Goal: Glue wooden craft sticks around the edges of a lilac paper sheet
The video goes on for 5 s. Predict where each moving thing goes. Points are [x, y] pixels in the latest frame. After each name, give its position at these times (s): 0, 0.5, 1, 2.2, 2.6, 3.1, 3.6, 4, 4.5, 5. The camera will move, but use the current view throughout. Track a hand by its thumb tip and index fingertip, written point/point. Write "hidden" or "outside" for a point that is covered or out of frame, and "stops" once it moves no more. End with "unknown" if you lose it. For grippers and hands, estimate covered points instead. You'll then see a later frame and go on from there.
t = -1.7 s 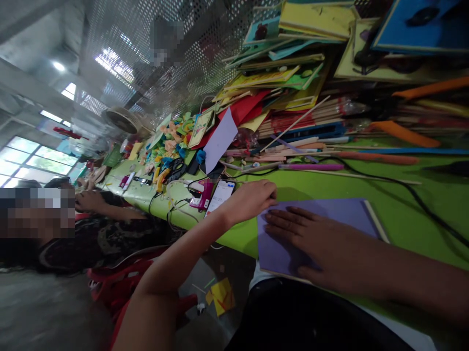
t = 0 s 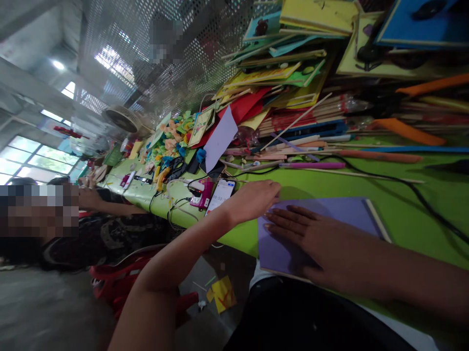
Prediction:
left hand: [276, 197]/[273, 198] [275, 196]/[274, 197] [274, 195]/[274, 198] [273, 197]/[273, 200] [272, 195]/[273, 198] [273, 197]/[273, 200] [270, 196]/[272, 198] [268, 197]/[269, 198] [273, 199]/[275, 201] [267, 192]/[269, 193]

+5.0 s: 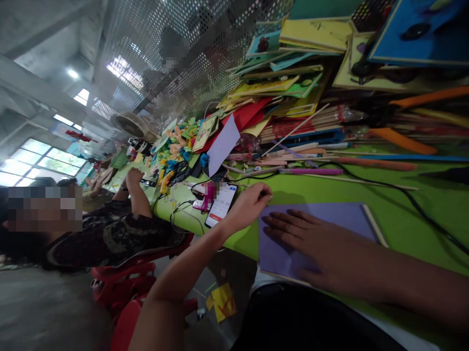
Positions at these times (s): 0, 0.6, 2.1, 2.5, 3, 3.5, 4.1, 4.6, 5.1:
left hand: [268, 197]/[270, 197] [215, 253]/[224, 234] [307, 269]/[307, 234] stops
right hand: [296, 265]/[264, 230] [298, 264]/[265, 234] [287, 196]/[296, 199] [289, 197]/[296, 200] [291, 193]/[297, 196] [289, 194]/[296, 197] [289, 197]/[295, 199] [287, 194]/[297, 197] [289, 198]/[297, 199]

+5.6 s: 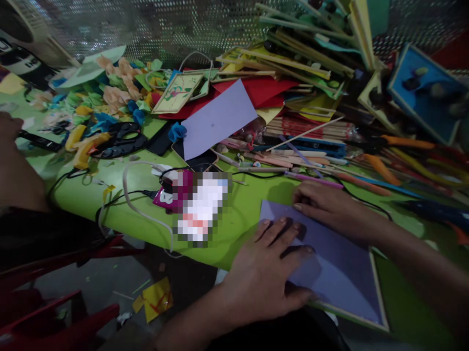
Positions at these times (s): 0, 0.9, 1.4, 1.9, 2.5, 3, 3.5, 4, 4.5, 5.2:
right hand: [294, 203]/[298, 208] [292, 203]/[298, 207] [296, 203]/[298, 206] [295, 204]/[298, 208] [293, 202]/[296, 207] [295, 205]/[298, 210] [298, 203]/[302, 207] [303, 204]/[307, 208] [314, 200]/[319, 199] [312, 228]/[291, 222]

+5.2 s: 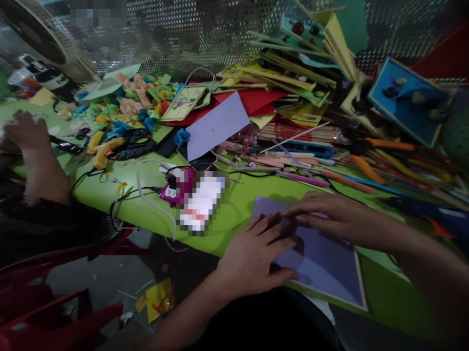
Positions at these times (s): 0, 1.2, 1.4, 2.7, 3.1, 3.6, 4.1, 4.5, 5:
left hand: [301, 277]/[300, 243] [312, 282]/[301, 234] [312, 280]/[301, 234] [292, 251]/[296, 232] [290, 205]/[290, 205] [291, 201]/[288, 204] stops
right hand: [295, 218]/[280, 214] [291, 195]/[294, 199] [286, 200]/[292, 202] [297, 212]/[303, 216] [287, 273]/[295, 270] [284, 273]/[286, 267] [286, 274]/[286, 267] stops

